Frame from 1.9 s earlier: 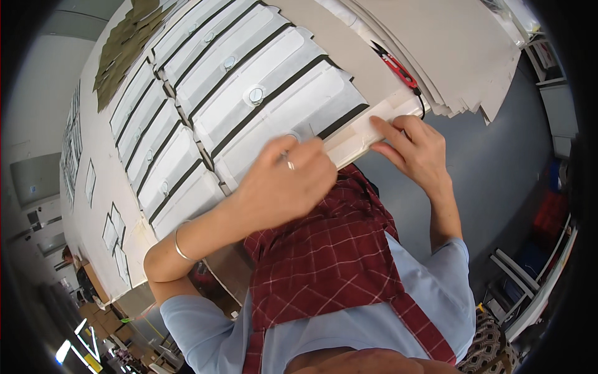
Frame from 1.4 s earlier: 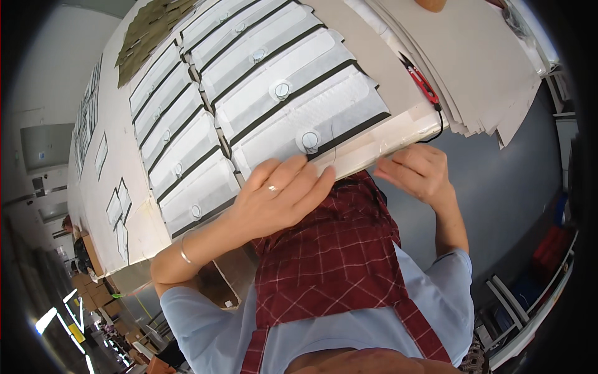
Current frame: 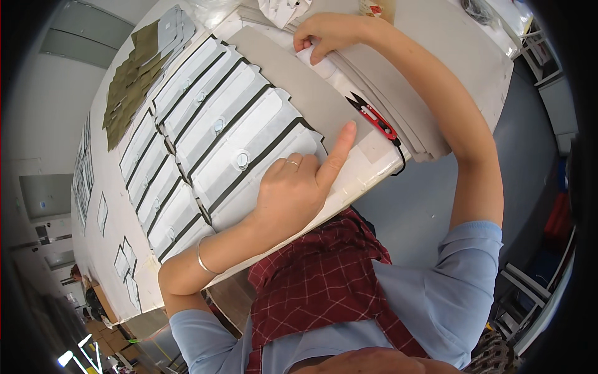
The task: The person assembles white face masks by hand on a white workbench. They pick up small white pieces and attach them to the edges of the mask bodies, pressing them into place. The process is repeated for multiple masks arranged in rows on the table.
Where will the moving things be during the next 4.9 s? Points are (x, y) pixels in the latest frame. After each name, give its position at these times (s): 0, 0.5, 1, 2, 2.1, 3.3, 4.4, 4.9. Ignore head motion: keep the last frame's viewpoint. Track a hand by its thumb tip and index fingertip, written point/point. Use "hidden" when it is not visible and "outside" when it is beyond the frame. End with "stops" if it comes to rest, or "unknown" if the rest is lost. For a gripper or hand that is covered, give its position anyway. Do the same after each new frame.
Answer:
bundle of small white strips: (316, 61) (306, 25) (199, 144) (186, 301) (191, 301) (200, 295) (162, 270) (159, 263)
left hand: (312, 168)/(344, 125) (335, 164)/(321, 102) (221, 146)/(231, 137) (185, 293)/(177, 284) (191, 294)/(180, 283) (205, 291)/(185, 274) (173, 262)/(178, 260) (160, 260)/(172, 261)
right hand: (314, 61)/(305, 49) (302, 28)/(305, 27) (192, 141)/(205, 144) (181, 264)/(184, 255) (182, 267)/(184, 258) (184, 254)/(179, 257) (157, 271)/(153, 262) (152, 253)/(156, 246)

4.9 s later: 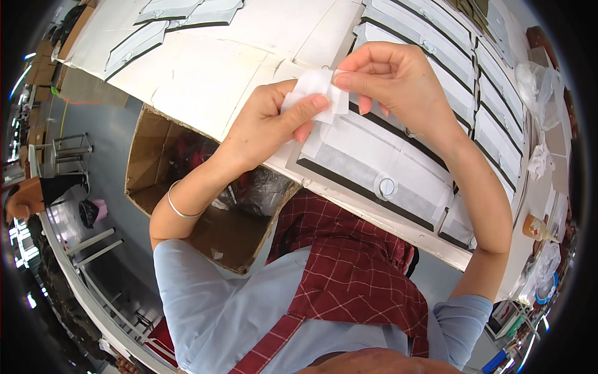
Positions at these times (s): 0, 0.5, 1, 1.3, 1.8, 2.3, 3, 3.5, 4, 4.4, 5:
bundle of small white strips: (313, 95) (296, 85) (334, 110) (334, 102) (334, 89) (321, 59) (338, 54) (338, 44) (339, 33) (330, 21) (351, 24)
small white strip: hidden hidden hidden hidden hidden (358, 61) (360, 40) (361, 40) (366, 44) stops
left hand: (325, 97)/(322, 115) (293, 92)/(301, 83) (299, 109)/(335, 87) (305, 110)/(340, 88) (318, 94)/(330, 78) (342, 62)/(336, 76) (312, 57)/(338, 39) (310, 69)/(353, 51) (346, 40)/(348, 47) (348, 23)/(347, 43) (336, 24)/(355, 12)
right hand: (339, 80)/(342, 79) (349, 74)/(363, 80) (347, 74)/(362, 75) (366, 76)/(355, 65) (378, 77)/(367, 62) (367, 63)/(372, 68) (365, 36)/(378, 41) (367, 39)/(374, 36) (380, 46)/(365, 32) (383, 18)/(387, 25) (371, 11)/(379, 18)

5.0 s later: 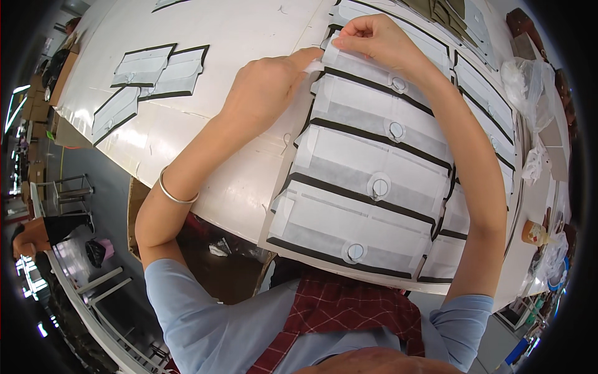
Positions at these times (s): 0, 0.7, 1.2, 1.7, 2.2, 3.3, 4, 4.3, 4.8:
bundle of small white strips: (314, 66) (316, 58) (317, 51) (314, 38) (319, 15) hidden (311, 18) (311, 9) (333, 10)
small white strip: (331, 50) (331, 59) (333, 59) stops
small white strip: hidden hidden hidden (340, 49) (341, 19) (343, 22) stops
left hand: (298, 70)/(317, 52) (309, 84)/(325, 63) (333, 60)/(329, 75) (320, 40)/(324, 56) (309, 17)/(316, 24) (329, 41)/(339, 31) (307, 15)/(311, 24) (320, 13)/(319, 25) (344, 12)/(333, 23)
right hand: (335, 44)/(346, 48) (352, 52)/(337, 49) (330, 53)/(330, 48) (347, 37)/(348, 37) (344, 12)/(348, 14) (361, 22)/(346, 17) (384, 33)/(345, 28) (386, 34)/(351, 21) (381, 34)/(350, 22)

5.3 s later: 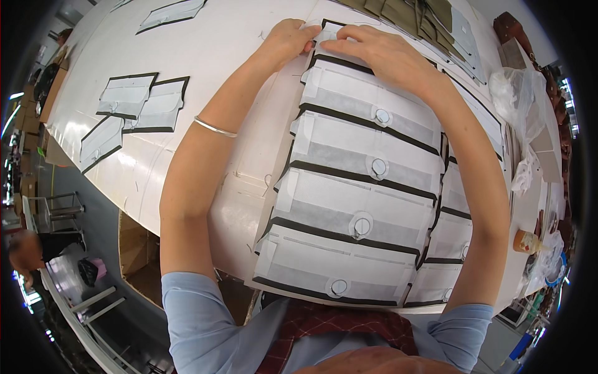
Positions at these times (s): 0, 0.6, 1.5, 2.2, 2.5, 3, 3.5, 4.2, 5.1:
bundle of small white strips: (310, 25) (312, 25) (312, 26) (312, 25) (313, 23) (312, 23) (313, 21) (465, 229) (465, 261)
left hand: (322, 26)/(312, 41) (323, 27)/(311, 42) (323, 28)/(312, 44) (324, 27)/(312, 43) (323, 27)/(313, 42) (323, 26)/(312, 40) (316, 23)/(310, 36) (469, 246)/(459, 238) (466, 266)/(451, 271)
right hand: (362, 53)/(331, 46) (343, 51)/(334, 45) (346, 47)/(332, 41) (337, 41)/(336, 40) (335, 46)/(336, 45) (348, 49)/(329, 47) (356, 44)/(330, 33) (499, 228)/(484, 215) (486, 267)/(482, 264)

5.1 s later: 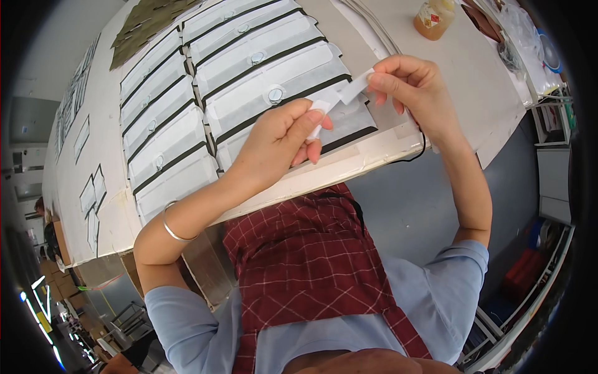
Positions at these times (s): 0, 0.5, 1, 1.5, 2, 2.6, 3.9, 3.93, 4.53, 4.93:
bundle of small white strips: (320, 108) (354, 166) hidden hidden hidden (339, 113) hidden hidden hidden hidden
small white strip: (356, 87) (363, 112) (359, 109) stops
small white strip: hidden hidden hidden hidden hidden (354, 101) (351, 61) (347, 62) (336, 65) (335, 67)
left hand: (319, 111)/(326, 133) (325, 155)/(345, 134) (334, 144)/(353, 123) (331, 147)/(356, 119) (336, 144)/(349, 123) (343, 104)/(348, 125) (299, 88)/(321, 66) (300, 88)/(322, 66) (307, 90)/(333, 70) (307, 94)/(334, 74)
right hand: (372, 85)/(368, 89) (362, 103)/(368, 97) (357, 100)/(366, 95) (354, 99)/(361, 96) (367, 98)/(370, 90) (361, 106)/(361, 100) (349, 53)/(351, 52) (348, 56)/(351, 54) (333, 60)/(336, 55) (327, 57)/(329, 49)

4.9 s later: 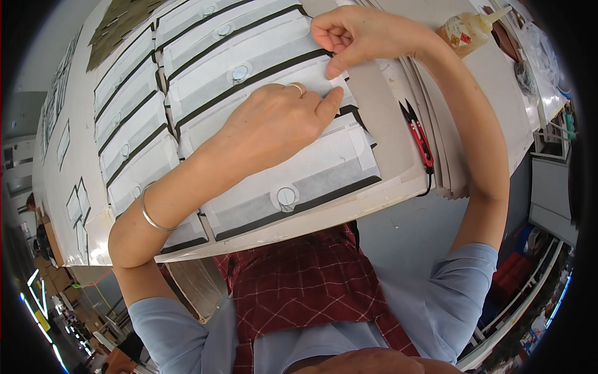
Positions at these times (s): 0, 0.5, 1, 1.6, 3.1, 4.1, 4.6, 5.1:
bundle of small white strips: hidden (301, 77) (305, 71) hidden (275, 45) (287, 68) hidden hidden
small white strip: hidden (313, 56) (334, 45) (314, 34) hidden hidden (317, 43) (317, 43)
small white strip: hidden hidden hidden hidden hidden (301, 34) (293, 1) (292, 5)
left hand: (302, 116)/(336, 93) (314, 73)/(318, 73) (303, 65)/(308, 58) (274, 65)/(304, 40) (278, 17)/(299, 20) (293, 40)/(296, 49) (263, 31)/(277, 12) (261, 36)/(282, 14)
right hand: (329, 69)/(332, 58) (319, 60)/(322, 57) (337, 36)/(342, 38) (310, 31)/(322, 28) (293, 45)/(279, 25) (302, 22)/(308, 24) (291, 1)/(301, 2) (285, 0)/(295, 0)

